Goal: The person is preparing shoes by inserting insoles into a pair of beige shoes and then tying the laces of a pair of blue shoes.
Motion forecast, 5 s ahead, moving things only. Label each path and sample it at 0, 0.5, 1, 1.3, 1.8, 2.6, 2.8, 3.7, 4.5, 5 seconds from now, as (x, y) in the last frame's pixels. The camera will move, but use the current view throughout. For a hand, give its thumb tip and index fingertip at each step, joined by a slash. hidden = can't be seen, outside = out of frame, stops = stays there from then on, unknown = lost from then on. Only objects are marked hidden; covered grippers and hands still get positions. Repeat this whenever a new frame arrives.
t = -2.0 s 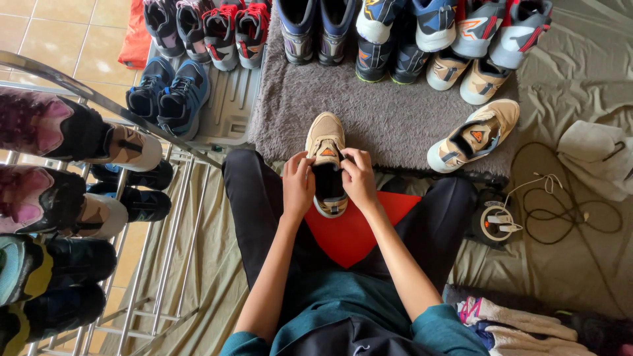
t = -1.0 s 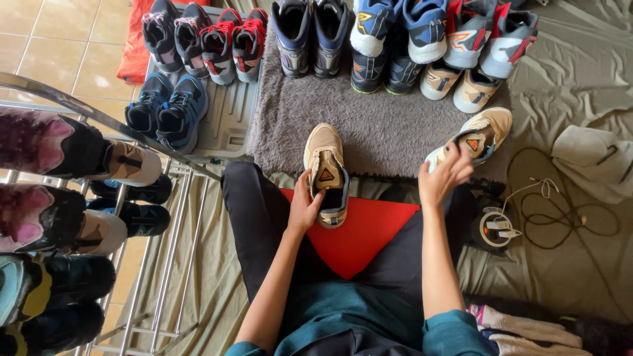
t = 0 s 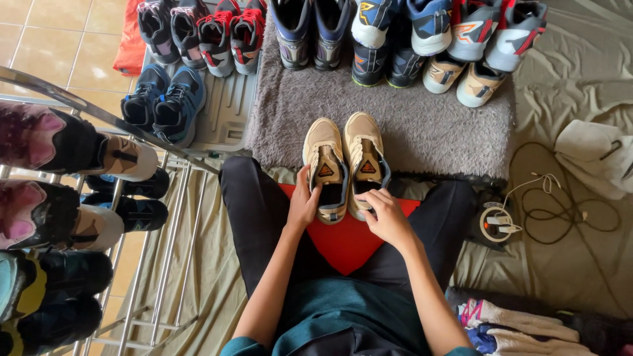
beige sneaker: (326, 169) (323, 169) (324, 162) (321, 157) (205, 81) (205, 101) stops
beige sneaker: (367, 163) (364, 165) (364, 162) (361, 161) (249, 87) (236, 104) (237, 105) (235, 110) stops
blue and black sneaker: (145, 96) (145, 96) (145, 96) (145, 96) (145, 96) (145, 96) (145, 96) (139, 93) (258, 64) (320, 140)
blue and black sneaker: (179, 105) (179, 105) (179, 105) (179, 105) (179, 105) (179, 105) (179, 105) (178, 94) (297, 96) (361, 153)
left hand: (319, 182)/(309, 163) (348, 231)/(332, 191) (362, 183)/(339, 179) (349, 178)/(338, 171) (237, 109)/(225, 104) (225, 119)/(219, 114) (225, 121)/(216, 114) (152, 114)/(143, 106) (259, 111)/(249, 92) (343, 174)/(327, 157)
right hand: (362, 214)/(355, 201) (375, 177)/(389, 171) (371, 186)/(380, 169) (382, 179)/(379, 167) (374, 184)/(371, 180) (360, 152)/(357, 152) (357, 155)/(356, 152) (360, 156)/(359, 154) (363, 159)/(370, 154) (352, 179)/(379, 151)

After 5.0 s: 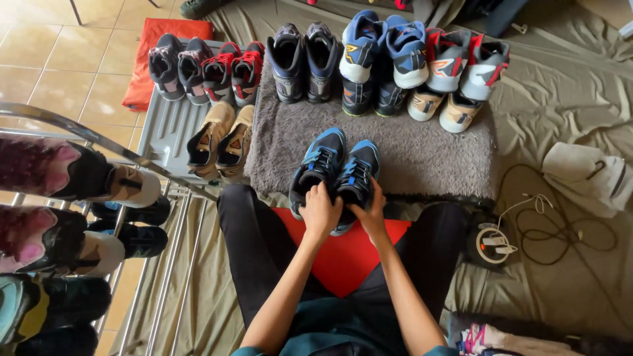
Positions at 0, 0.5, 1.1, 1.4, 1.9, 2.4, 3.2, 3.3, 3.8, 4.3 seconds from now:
blue and black sneaker: (318, 168) (321, 173) (278, 157) stops
blue and black sneaker: (356, 180) (356, 189) (355, 190) (355, 192) (339, 192) (351, 188) stops
left hand: (340, 199)/(324, 184) (321, 215)/(305, 195) (292, 197)/(272, 182) (319, 197)/(317, 188) (338, 200)/(335, 195) (347, 193)/(348, 188) (339, 195)/(341, 191) (340, 195)/(342, 191) (332, 187)/(335, 190) (328, 199)/(334, 193)
right hand: (348, 204)/(373, 177) (358, 200)/(375, 180) (360, 203)/(376, 180) (366, 208)/(372, 185) (357, 208)/(350, 193) (368, 199)/(367, 196) (397, 193)/(390, 195) (389, 197)/(402, 194) (348, 199)/(350, 194) (347, 200)/(352, 193)

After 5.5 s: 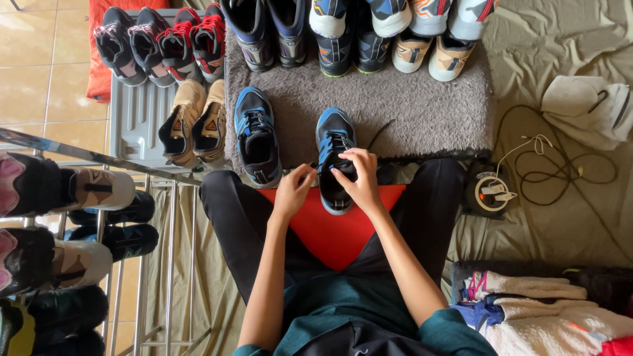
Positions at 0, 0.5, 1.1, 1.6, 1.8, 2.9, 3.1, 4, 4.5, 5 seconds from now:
left hand: (315, 172)/(317, 177) (274, 162)/(283, 173) (328, 173)/(322, 163) (327, 171)/(321, 164) (327, 172)/(320, 162) (326, 173)/(319, 163) (326, 173)/(319, 163) (326, 173)/(320, 162) (325, 173)/(325, 158) (344, 164)/(339, 161)
right hand: (331, 169)/(339, 158) (333, 170)/(340, 156) (341, 173)/(350, 167) (368, 150)/(351, 157) (366, 158)/(367, 149) (353, 162)/(368, 174) (376, 151)/(375, 162) (348, 165)/(340, 164) (417, 159)/(416, 156) (361, 164)/(360, 160)

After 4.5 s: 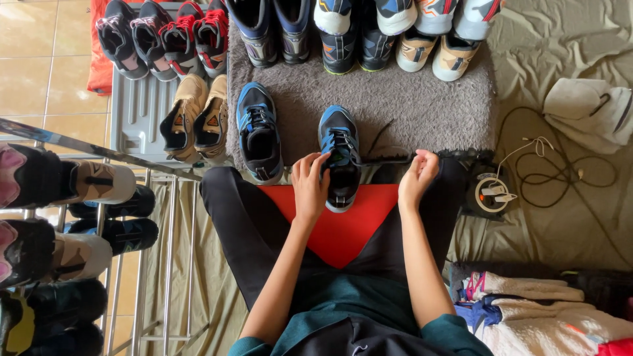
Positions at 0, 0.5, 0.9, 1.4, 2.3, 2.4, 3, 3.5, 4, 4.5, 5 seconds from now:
left hand: (328, 170)/(328, 155) (346, 161)/(341, 158) (342, 155)/(333, 159) (324, 151)/(330, 155) (312, 148)/(305, 137) (319, 148)/(314, 133) (317, 152)/(315, 154) (314, 155)/(314, 158) (340, 181)/(337, 177) (302, 176)/(305, 163) (312, 164)/(315, 163)
right hand: (420, 157)/(419, 154) (364, 161)/(363, 157) (358, 164)/(362, 158) (359, 164)/(361, 159) (360, 164)/(361, 159) (360, 164)/(361, 159) (358, 163)/(362, 155) (356, 170)/(364, 167) (356, 172)/(356, 167) (326, 171)/(340, 163) (344, 172)/(342, 164)

